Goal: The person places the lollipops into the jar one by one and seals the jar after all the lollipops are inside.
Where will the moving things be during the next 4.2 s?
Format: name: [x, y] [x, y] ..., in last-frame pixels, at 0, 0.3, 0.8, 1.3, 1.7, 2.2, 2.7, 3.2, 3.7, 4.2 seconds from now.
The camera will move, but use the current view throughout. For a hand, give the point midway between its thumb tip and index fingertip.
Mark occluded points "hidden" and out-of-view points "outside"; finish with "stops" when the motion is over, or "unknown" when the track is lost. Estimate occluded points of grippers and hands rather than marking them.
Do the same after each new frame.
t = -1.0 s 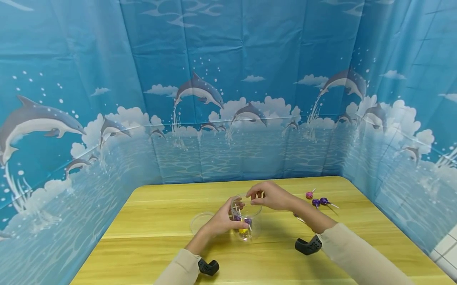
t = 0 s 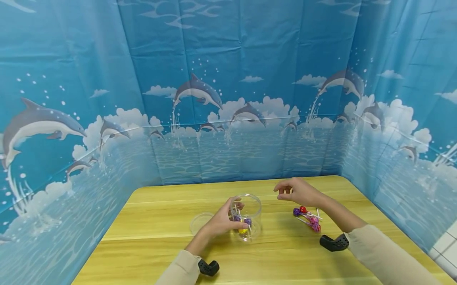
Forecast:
purple lollipop: [324, 201] [324, 201] [324, 201] [324, 201] [324, 201] [325, 202] [322, 196] [306, 190] [284, 187] [270, 189]
right hand: [283, 194] [297, 190] [320, 191] [335, 197] [341, 204] [343, 208] [342, 200] [324, 193] [303, 188] [289, 188]

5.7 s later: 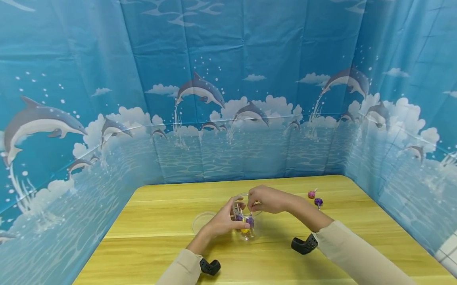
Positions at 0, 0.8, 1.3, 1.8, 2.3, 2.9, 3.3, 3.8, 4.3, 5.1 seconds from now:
purple lollipop: [250, 221] [251, 229] stops
right hand: [258, 212] [252, 214] [257, 208] [269, 196] [286, 190] [310, 181] [321, 181] [324, 186] [322, 191] [327, 194]

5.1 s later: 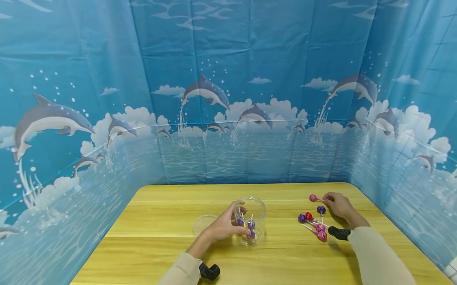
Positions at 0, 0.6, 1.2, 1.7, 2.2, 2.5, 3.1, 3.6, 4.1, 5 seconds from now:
pink lollipop: [313, 198] [310, 190] [291, 186] [277, 187] [263, 189] [256, 196] [257, 212] [256, 225] [259, 229] [259, 229]
right hand: [331, 201] [327, 193] [308, 187] [294, 187] [280, 187] [273, 192] [266, 204] [264, 214] [257, 212] [274, 202]

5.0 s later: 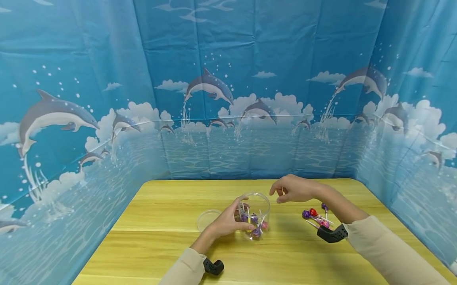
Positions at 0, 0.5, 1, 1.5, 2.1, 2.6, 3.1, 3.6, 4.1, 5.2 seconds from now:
purple lollipop: [325, 207] [325, 207] [325, 207] [325, 207] [325, 207] [320, 205] [322, 205] [317, 196] [298, 188] [267, 193]
right hand: [279, 199] [297, 198] [313, 202] [331, 208] [333, 216] [340, 214] [344, 207] [339, 197] [320, 188] [288, 189]

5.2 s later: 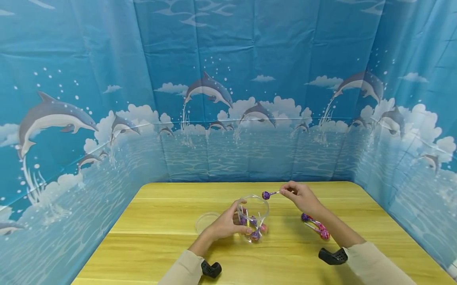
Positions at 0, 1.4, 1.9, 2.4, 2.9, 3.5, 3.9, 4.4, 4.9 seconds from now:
purple lollipop: [266, 196] [258, 211] [258, 223] hidden hidden hidden hidden hidden hidden
right hand: [287, 191] [264, 199] [268, 199] [278, 198] [292, 201] [314, 208] [327, 218] [330, 223] [327, 224]

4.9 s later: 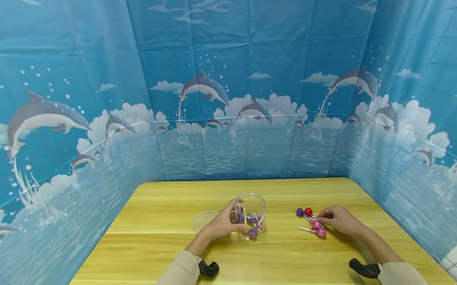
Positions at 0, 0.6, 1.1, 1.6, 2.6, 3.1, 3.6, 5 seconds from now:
red lollipop: [308, 211] [308, 210] [308, 203] [297, 199] [261, 191] [248, 201] [241, 208] [242, 218]
right hand: [323, 220] [326, 212] [326, 205] [315, 199] [279, 188] [264, 196] [254, 202] [257, 201]

